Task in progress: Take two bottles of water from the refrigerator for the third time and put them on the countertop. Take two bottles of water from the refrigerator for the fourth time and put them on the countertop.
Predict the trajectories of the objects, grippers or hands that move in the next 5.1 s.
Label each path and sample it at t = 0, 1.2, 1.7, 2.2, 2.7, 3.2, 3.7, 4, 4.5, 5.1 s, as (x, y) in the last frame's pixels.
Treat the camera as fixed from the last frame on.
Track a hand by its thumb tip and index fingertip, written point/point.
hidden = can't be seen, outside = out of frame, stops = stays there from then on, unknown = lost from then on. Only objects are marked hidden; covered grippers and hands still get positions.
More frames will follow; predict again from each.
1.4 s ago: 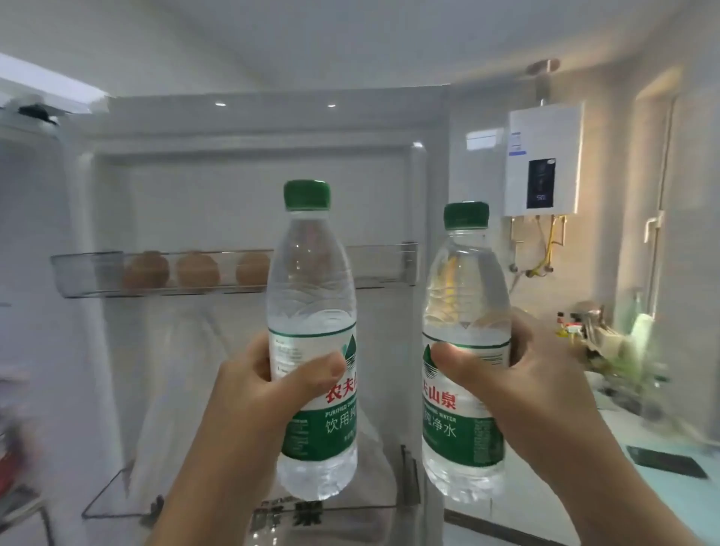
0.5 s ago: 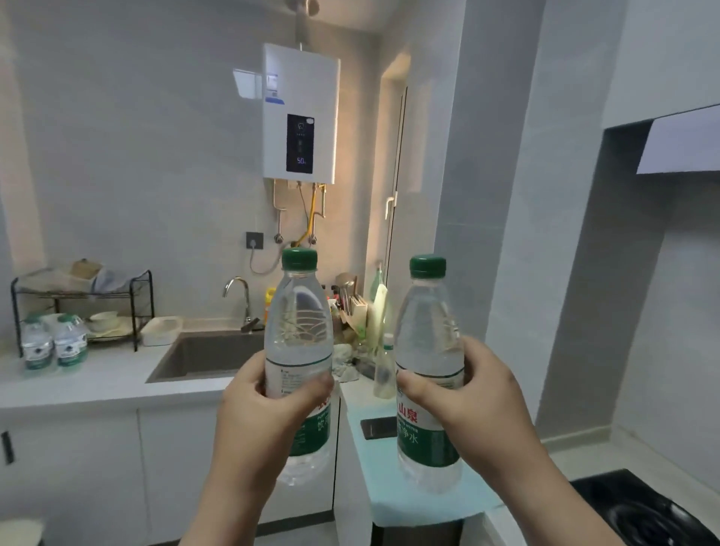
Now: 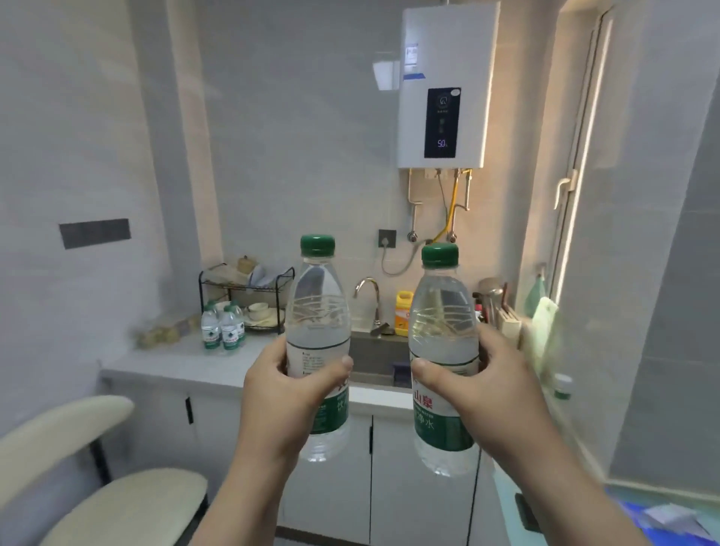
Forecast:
green-capped water bottle: (317, 349) (193, 241) (195, 256) (187, 304) (190, 319) (194, 328) (189, 278) (189, 278) hidden hidden
green-capped water bottle: (443, 360) (233, 252) (226, 265) (212, 315) (208, 322) (209, 326) (203, 297) hidden hidden hidden
left hand: (352, 369)/(331, 335) (199, 268)/(189, 262) (200, 280)/(190, 277) (196, 320)/(190, 317) (199, 335)/(195, 329) (202, 341)/(199, 339) (164, 280)/(159, 270) (151, 213)/(138, 201) (164, 184)/(151, 164) (155, 183)/(123, 143)
right hand: (415, 371)/(433, 337) (228, 267)/(236, 259) (221, 280)/(229, 274) (203, 330)/(214, 324) (205, 334)/(214, 331) (203, 340)/(214, 332) (207, 264)/(212, 266) (187, 213)/(192, 204) (190, 196)/(177, 182) (150, 201)/(99, 172)

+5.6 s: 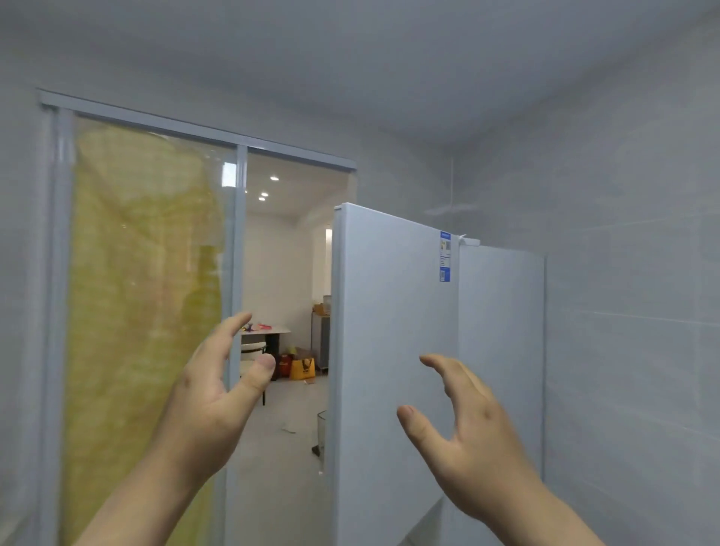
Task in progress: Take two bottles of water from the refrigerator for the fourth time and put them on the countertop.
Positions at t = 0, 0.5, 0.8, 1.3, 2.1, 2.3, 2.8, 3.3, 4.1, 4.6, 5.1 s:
red-capped water bottle: hidden hidden hidden hidden (442, 342) (442, 342) (442, 342) (442, 342) (429, 346) (429, 348) (423, 339)
left hand: (267, 362)/(257, 310) (163, 360)/(153, 323) (188, 330)/(183, 305) (206, 307)/(205, 291) (302, 306)/(306, 296) (326, 309)/(333, 299) (396, 318)/(404, 310) (457, 349)/(463, 342) (446, 348)/(444, 339) (442, 359)/(443, 347) (435, 348)/(437, 337)
right hand: (404, 417)/(410, 350) (237, 386)/(252, 347) (240, 346)/(255, 320) (248, 320)/(262, 304) (332, 318)/(348, 310) (351, 321)/(368, 315) (408, 330)/(422, 325) (436, 340)/(451, 337) (442, 346)/(453, 343) (437, 356)/(451, 345) (429, 349)/(445, 341)

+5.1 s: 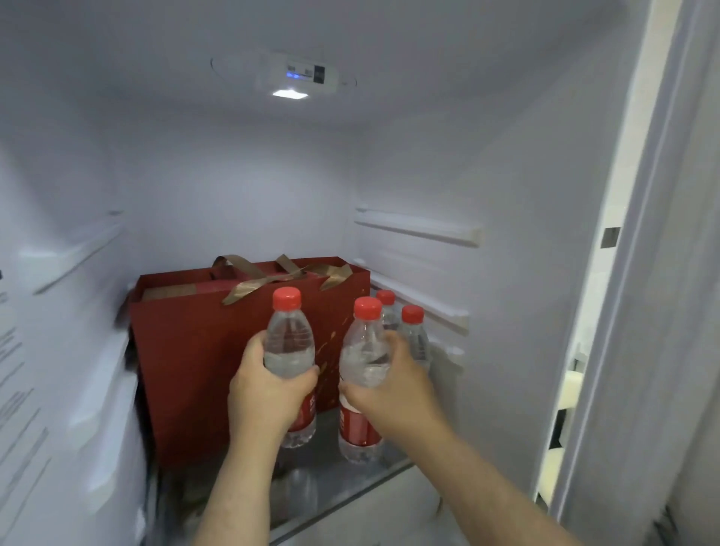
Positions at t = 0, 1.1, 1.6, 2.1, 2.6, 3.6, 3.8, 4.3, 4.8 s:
red-capped water bottle: (290, 366) hidden hidden hidden hidden outside outside outside outside
red-capped water bottle: (363, 381) hidden hidden hidden hidden outside outside outside outside

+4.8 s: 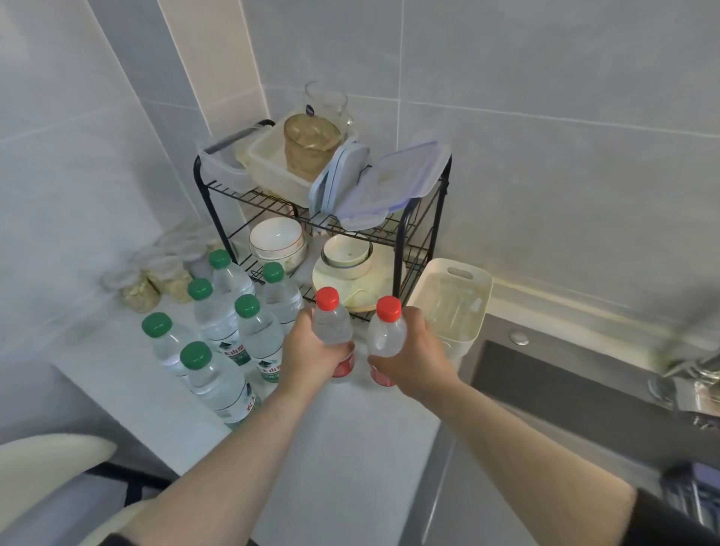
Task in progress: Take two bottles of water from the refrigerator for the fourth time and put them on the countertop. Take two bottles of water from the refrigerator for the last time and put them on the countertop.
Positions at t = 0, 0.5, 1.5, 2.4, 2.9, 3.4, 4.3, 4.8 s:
red-capped water bottle: (386, 341) (385, 341) (359, 383) stops

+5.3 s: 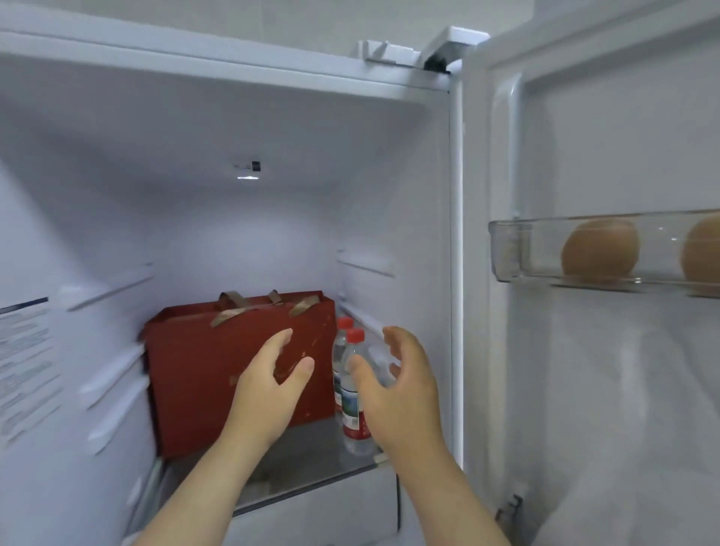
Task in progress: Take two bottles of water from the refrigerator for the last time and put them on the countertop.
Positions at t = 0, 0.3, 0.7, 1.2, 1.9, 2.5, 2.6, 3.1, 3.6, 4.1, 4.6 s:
red-capped water bottle with landscape label: (340, 366) (340, 366) (328, 354) (314, 361) (285, 351) hidden hidden hidden hidden hidden outside
left hand: (311, 358)/(292, 327) (332, 347)/(321, 330) (351, 350)/(346, 340) (346, 358)/(333, 345) (320, 344)/(301, 310) unknown
right hand: (348, 352)/(374, 322) (331, 343)/(354, 318) (336, 347)/(341, 333) (329, 381)/(344, 355) (299, 402)/(337, 361) unknown

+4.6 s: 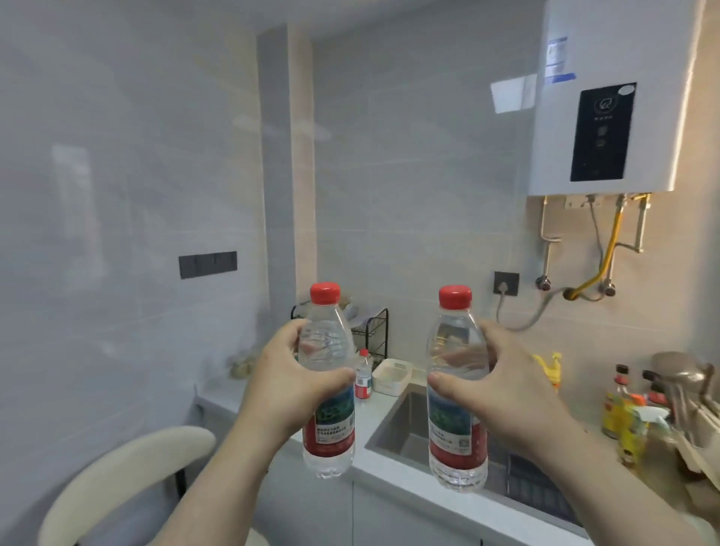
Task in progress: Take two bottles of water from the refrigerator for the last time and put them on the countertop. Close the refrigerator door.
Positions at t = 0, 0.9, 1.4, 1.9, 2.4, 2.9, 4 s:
red-capped water bottle with landscape label: (327, 381) (342, 317) (338, 354) (336, 363) (337, 367) (336, 366) hidden
red-capped water bottle with landscape label: (457, 388) (372, 325) (359, 362) (354, 374) (355, 373) (354, 373) hidden
left hand: (355, 377)/(334, 325) (351, 324)/(337, 307) (347, 359)/(339, 357) (344, 370)/(339, 367) (346, 376)/(339, 366) (343, 358)/(331, 345) (306, 280)/(299, 256)
right hand: (429, 381)/(451, 319) (364, 329)/(369, 317) (354, 368)/(359, 356) (350, 381)/(354, 372) (348, 383)/(355, 365) (347, 366)/(357, 357) (322, 284)/(319, 266)

